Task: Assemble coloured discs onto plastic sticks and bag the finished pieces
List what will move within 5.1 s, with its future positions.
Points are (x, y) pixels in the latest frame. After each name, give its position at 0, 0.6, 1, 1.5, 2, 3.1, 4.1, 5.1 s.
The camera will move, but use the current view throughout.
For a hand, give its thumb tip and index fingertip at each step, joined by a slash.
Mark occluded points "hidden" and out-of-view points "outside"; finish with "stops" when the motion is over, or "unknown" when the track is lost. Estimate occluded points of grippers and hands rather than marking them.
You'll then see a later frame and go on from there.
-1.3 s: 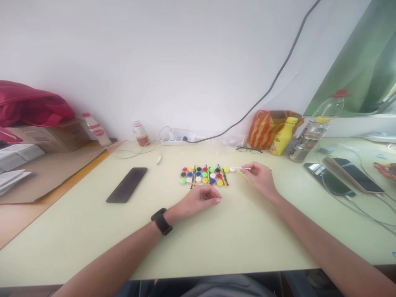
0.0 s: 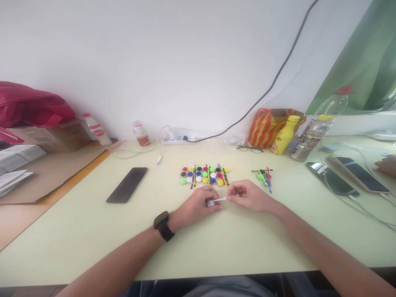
white disc: (210, 203) (213, 196) (218, 195) (218, 194) (219, 196) (218, 189) stops
left hand: (224, 211)/(220, 208) (222, 205)/(217, 198) (224, 209)/(227, 193) (220, 199)/(225, 192) (221, 200)/(222, 196) (218, 192)/(217, 187) stops
right hand: (228, 198)/(230, 201) (227, 193)/(224, 196) (225, 191)/(223, 192) (224, 196)/(223, 199) (224, 195)/(223, 195) unknown

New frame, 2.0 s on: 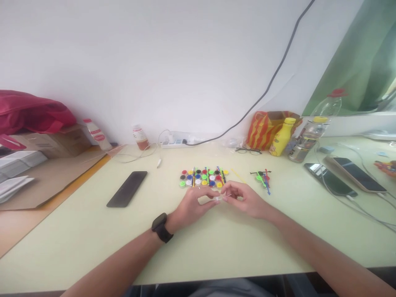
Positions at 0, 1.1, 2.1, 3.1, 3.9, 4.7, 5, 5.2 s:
white plastic stick: (220, 198) (218, 195) (220, 198) (220, 195) (218, 193) (208, 184) (206, 187) (210, 184)
white disc: (218, 199) (217, 192) (219, 194) (219, 192) (217, 190) (207, 183) (206, 186) (210, 184)
left hand: (220, 203)/(220, 198) (217, 194)/(215, 190) (219, 199)/(216, 193) (218, 196)/(216, 191) (216, 194)/(214, 189) (206, 180)/(208, 186) stops

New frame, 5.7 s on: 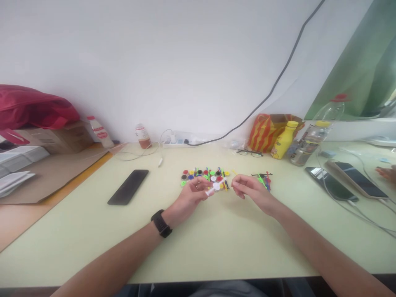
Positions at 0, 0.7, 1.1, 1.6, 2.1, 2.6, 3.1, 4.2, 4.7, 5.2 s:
white plastic stick: (216, 188) (225, 200) (223, 198) (249, 169) (250, 178) hidden hidden hidden hidden (258, 184)
white disc: (216, 186) (224, 197) (223, 197) (249, 170) hidden hidden hidden hidden hidden (256, 183)
yellow plastic stick: (239, 176) (239, 176) (239, 176) (239, 176) (239, 176) (244, 174) (250, 172) (238, 172) (245, 173) (228, 204)
yellow disc: (227, 173) (227, 173) (227, 173) (227, 173) (227, 173) (227, 173) (227, 173) (227, 173) (238, 175) (223, 211)
left hand: (214, 192)/(210, 186) (222, 205)/(217, 196) (221, 198)/(218, 198) (221, 196)/(219, 200) (222, 199)/(219, 202) (223, 201)/(220, 205) (223, 201)/(220, 205) (224, 204)/(220, 207) (223, 204)/(220, 207) (227, 220)/(224, 212)
right hand: (234, 183)/(235, 191) (225, 201)/(222, 196) (226, 200)/(229, 206) (250, 171)/(253, 179) (253, 181)/(256, 185) (240, 186)/(239, 187) (247, 176)/(245, 174) (240, 173)/(235, 171) (248, 176)/(243, 178) (235, 200)/(230, 205)

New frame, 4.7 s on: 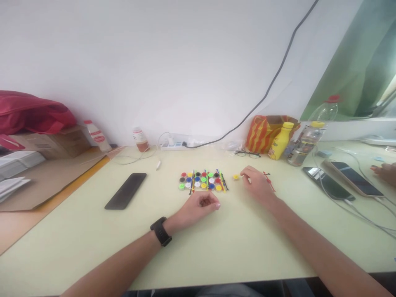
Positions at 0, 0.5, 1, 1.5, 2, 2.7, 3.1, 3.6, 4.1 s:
yellow plastic stick: (241, 175) (224, 206) (217, 198) (218, 202) (220, 199) (220, 203) (221, 203) (220, 199) (220, 195)
yellow disc: (236, 177) (220, 213) (215, 199) (218, 200) (218, 200) (218, 205) (221, 202) (219, 196) (220, 195)
left hand: (221, 206)/(218, 209) (225, 222)/(222, 214) (221, 207)/(221, 197) (223, 209)/(228, 199) (219, 207)/(222, 200) (219, 210)/(221, 206) (221, 207)/(220, 204) (218, 200)/(216, 195) (219, 201)/(217, 196)
right hand: (246, 177)/(241, 179) (233, 202)/(228, 207) (223, 197)/(218, 194) (220, 206)/(221, 200) (224, 200)/(223, 196) (223, 201)/(221, 199) (225, 192)/(223, 190) (228, 193)/(227, 198) (224, 196)/(224, 187)

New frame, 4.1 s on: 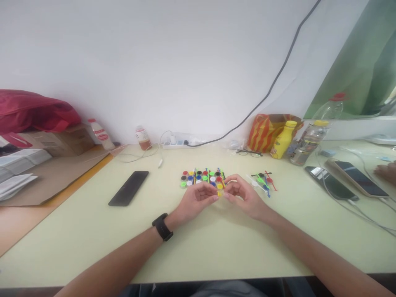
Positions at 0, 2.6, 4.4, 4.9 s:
left hand: (220, 199)/(218, 194) (215, 192)/(212, 188) (216, 193)/(213, 190) (220, 203)/(213, 200)

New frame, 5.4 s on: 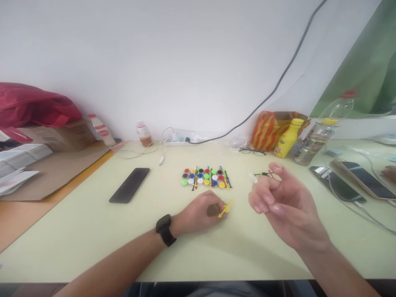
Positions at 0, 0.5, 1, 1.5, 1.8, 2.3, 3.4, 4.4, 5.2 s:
yellow plastic stick: (225, 210) (233, 208) (235, 206) (245, 209) (255, 184) stops
yellow disc: (226, 209) (231, 206) (233, 204) (242, 207) (253, 185) stops
clear plastic bag: (237, 144) (237, 144) (237, 144) (237, 144) (237, 144) (237, 145) (253, 185) (221, 166) (218, 160)
left hand: (226, 218)/(225, 215) (228, 228)/(236, 219) (228, 230)/(232, 220) (225, 218)/(225, 220) (226, 215)/(225, 218) (225, 214)/(223, 218) (225, 157)/(229, 153) (205, 155)/(205, 156) (204, 160)/(204, 157)
right hand: (268, 204)/(280, 180) (262, 193)/(269, 168) (253, 180)/(260, 170) (248, 213)/(246, 212) (254, 180)/(252, 181) (243, 155)/(244, 156) (250, 164)/(256, 169) (235, 174)/(221, 151) (237, 157)/(229, 141)

